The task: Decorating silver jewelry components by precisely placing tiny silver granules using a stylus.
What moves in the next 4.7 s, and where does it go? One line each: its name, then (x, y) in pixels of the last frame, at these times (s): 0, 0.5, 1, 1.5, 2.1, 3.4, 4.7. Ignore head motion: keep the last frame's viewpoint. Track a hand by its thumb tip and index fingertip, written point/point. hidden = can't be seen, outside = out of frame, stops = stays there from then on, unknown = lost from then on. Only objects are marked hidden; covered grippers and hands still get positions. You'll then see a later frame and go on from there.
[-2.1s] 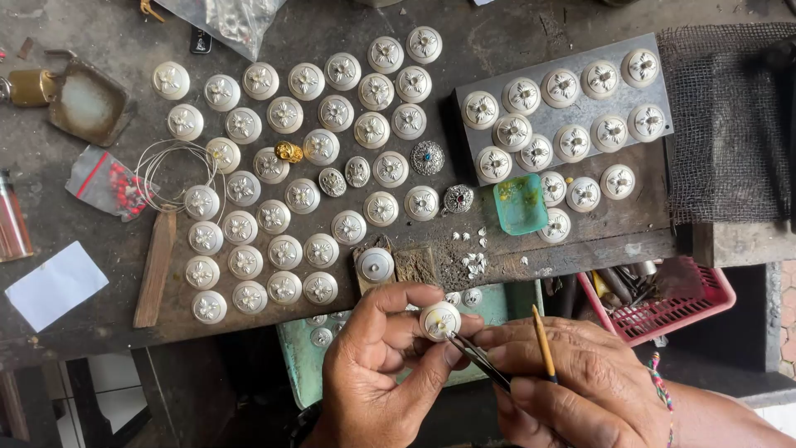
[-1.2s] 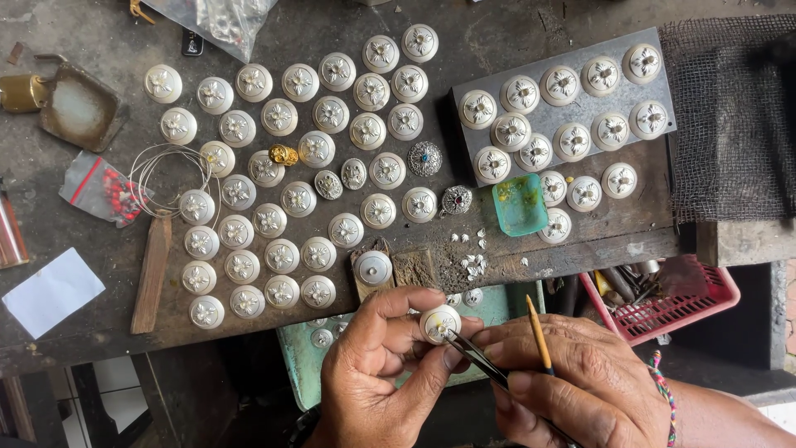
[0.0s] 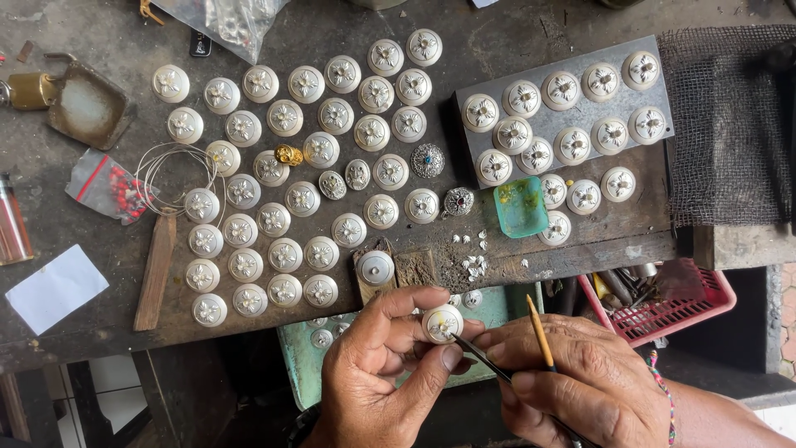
long metal tweezers: (512, 383) (513, 385) (517, 386) (514, 384) (514, 386) (552, 275) (532, 288)
thin wooden-handled brush stylus: (547, 356) (547, 361) (552, 359) (547, 358) (550, 363) (558, 260) (538, 272)
right hand: (512, 410)/(523, 387) (510, 416)/(521, 392) (517, 411)/(516, 381) (513, 412)/(521, 388) (510, 410)/(521, 391) (519, 268)/(524, 247) (498, 285)/(506, 262)

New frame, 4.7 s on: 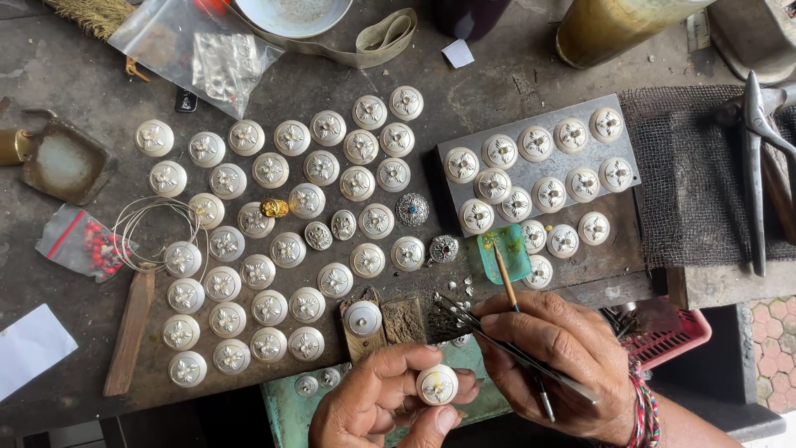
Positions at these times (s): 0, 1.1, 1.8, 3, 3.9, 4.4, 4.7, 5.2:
long metal tweezers: (517, 350) (517, 348) (511, 347) outside stops
thin wooden-handled brush stylus: (522, 332) (525, 335) (519, 334) (552, 423) stops
right hand: (484, 346)/(490, 323) (482, 344)/(490, 323) (479, 342)/(486, 321) outside/(519, 438) outside outside (513, 445)/(518, 435) outside/(520, 433)

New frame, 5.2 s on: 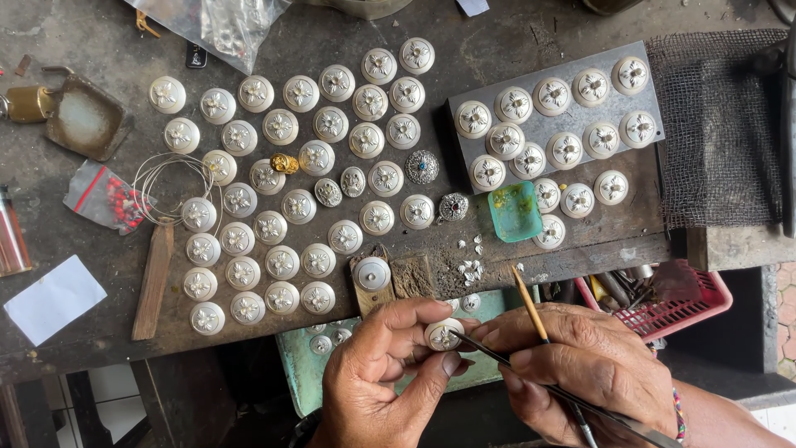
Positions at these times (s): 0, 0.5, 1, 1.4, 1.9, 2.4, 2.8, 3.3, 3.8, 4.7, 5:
round silver dome ornament: (444, 335) (444, 335) (445, 335) (445, 335) (445, 334) (446, 334) (446, 339) (460, 373) (471, 397) (454, 361) (452, 359)
long metal tweezers: (563, 393) (564, 392) (565, 392) (564, 391) (560, 395) (562, 394) (627, 349) (684, 382) (699, 415) (580, 425) (577, 417)
thin wooden-handled brush stylus: (552, 357) (554, 356) (552, 356) (552, 355) (551, 358) (551, 357) (614, 329) (692, 369) (696, 414) (573, 410) (572, 403)
left hand: (459, 357)/(450, 313) (458, 358)/(449, 312) (460, 359)/(451, 313) (461, 358)/(451, 311) (460, 356)/(450, 313) (460, 358)/(450, 313) (461, 365)/(448, 317) (473, 400)/(457, 352) (482, 418)/(472, 379) (470, 381)/(457, 340) (468, 381)/(456, 336)
right hand: (515, 381)/(522, 368) (515, 381)/(517, 370) (514, 380)/(522, 363) (515, 381)/(519, 364) (516, 388)/(517, 379) (518, 388)/(522, 370) (566, 340)/(589, 332) (635, 364)/(650, 346) (640, 409)/(644, 386) (522, 411)/(544, 409) (523, 410)/(538, 399)

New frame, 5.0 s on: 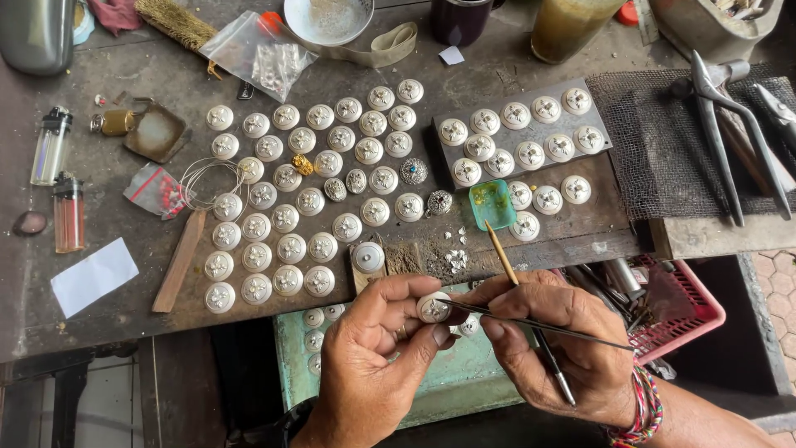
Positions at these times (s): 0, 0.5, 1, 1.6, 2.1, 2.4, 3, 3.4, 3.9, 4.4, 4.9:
round silver dome ornament: (433, 307) (433, 307) (433, 308) (433, 307) (432, 307) (433, 308) (431, 305) (432, 307) (432, 308) (451, 290) (476, 277)
long metal tweezers: (535, 325) (537, 326) (538, 326) (536, 327) (535, 328) (546, 325) (549, 344) (536, 354) (535, 363) (559, 346) (581, 267)
thin wooden-handled brush stylus: (530, 312) (531, 312) (530, 314) (529, 313) (527, 316) (540, 315) (539, 322) (527, 328) (525, 333) (550, 325) (574, 262)
left hand: (448, 327)/(436, 286) (448, 326)/(436, 287) (448, 327)/(436, 289) (450, 327)/(435, 289) (450, 328)/(436, 287) (452, 327)/(437, 289) (455, 332)/(431, 284) (458, 335)/(430, 289) (458, 336)/(426, 285) (458, 337)/(418, 293) outside/(480, 441)
right hand: (490, 326)/(500, 310) (494, 328)/(497, 314) (494, 328)/(499, 314) (491, 329)/(500, 315) (492, 331)/(502, 314) (502, 331)/(512, 314) (499, 339)/(502, 328) (496, 347)/(495, 329) (492, 356)/(492, 335) (512, 336)/(514, 322) (531, 257)/(548, 246)

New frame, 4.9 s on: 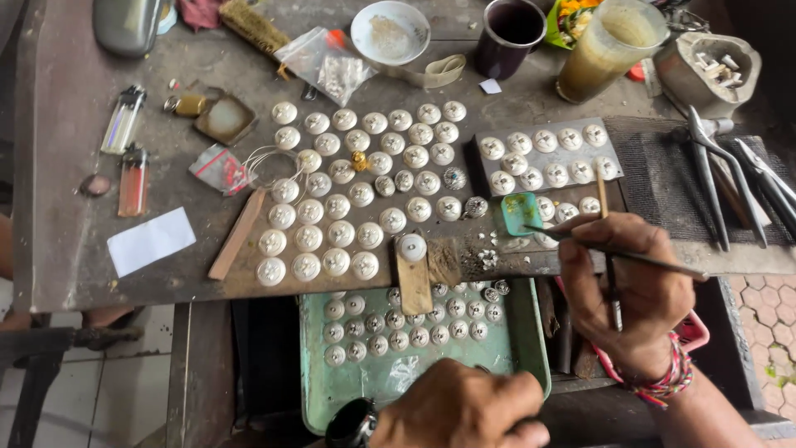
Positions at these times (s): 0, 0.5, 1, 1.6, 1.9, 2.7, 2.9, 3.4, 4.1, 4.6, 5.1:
round silver dome ornament: (503, 275) (525, 266) (525, 266) (525, 266) (525, 266) (525, 266) (525, 266) (510, 307) (482, 323) (457, 320) (453, 322)
long metal tweezers: (616, 253) (623, 239) (660, 266) (632, 252) (656, 282) (606, 322) (612, 324) (627, 265) (588, 272) (714, 236) (661, 228)
thin wooden-handled brush stylus: (609, 249) (615, 235) (656, 258) (634, 249) (651, 266) (594, 288) (598, 290) (635, 268) (599, 277) (716, 239) (651, 221)
left hand: (548, 429)/(513, 408) outside/(499, 436) (557, 395)/(518, 391) (542, 383)/(519, 376) (545, 378)/(521, 374) (542, 376)/(518, 381) (541, 376)/(517, 380) (529, 333)/(501, 284) (518, 332)/(506, 290) (507, 335)/(495, 287) (501, 306)/(485, 273)
right hand: (573, 244)/(588, 235) (578, 235)/(593, 234) (620, 261)/(631, 246) (602, 250)/(608, 240) (624, 274)/(615, 264) (596, 315)/(574, 298) (596, 312)/(578, 299) (605, 274)/(608, 267) (573, 286)/(569, 270) (675, 238)/(691, 220) (619, 225)/(623, 212)

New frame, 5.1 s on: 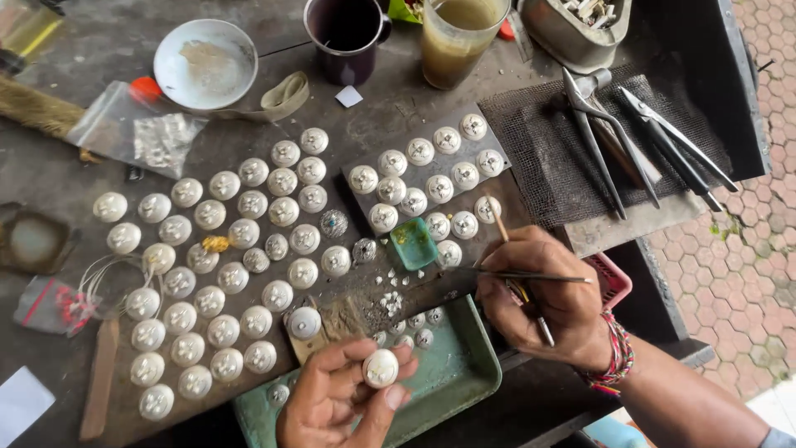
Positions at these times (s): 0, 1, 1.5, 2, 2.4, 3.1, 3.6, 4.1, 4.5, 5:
round silver dome ornament: (381, 368) (387, 383) (387, 382) (388, 381) (377, 358) (376, 361) (377, 360) (376, 361) (373, 363) (370, 364)
long metal tweezers: (529, 276) (482, 252) (454, 237) (453, 234) (492, 283) (450, 380) (450, 377) (459, 376) (457, 392) (409, 417)
thin wooden-handled brush stylus: (519, 269) (477, 236) (455, 227) (456, 226) (483, 264) (439, 352) (438, 350) (445, 348) (450, 364) (426, 400)
left hand: (398, 384)/(376, 349) (366, 373)/(384, 348) unknown
right hand: (488, 279)/(490, 264) (447, 247)/(452, 232) (427, 238)/(429, 222) (428, 235)/(429, 220) (451, 276)/(459, 284) (418, 383)/(423, 383) (417, 380)/(419, 379) (424, 379)/(426, 373) (427, 399)/(430, 387) (414, 433)/(401, 410)

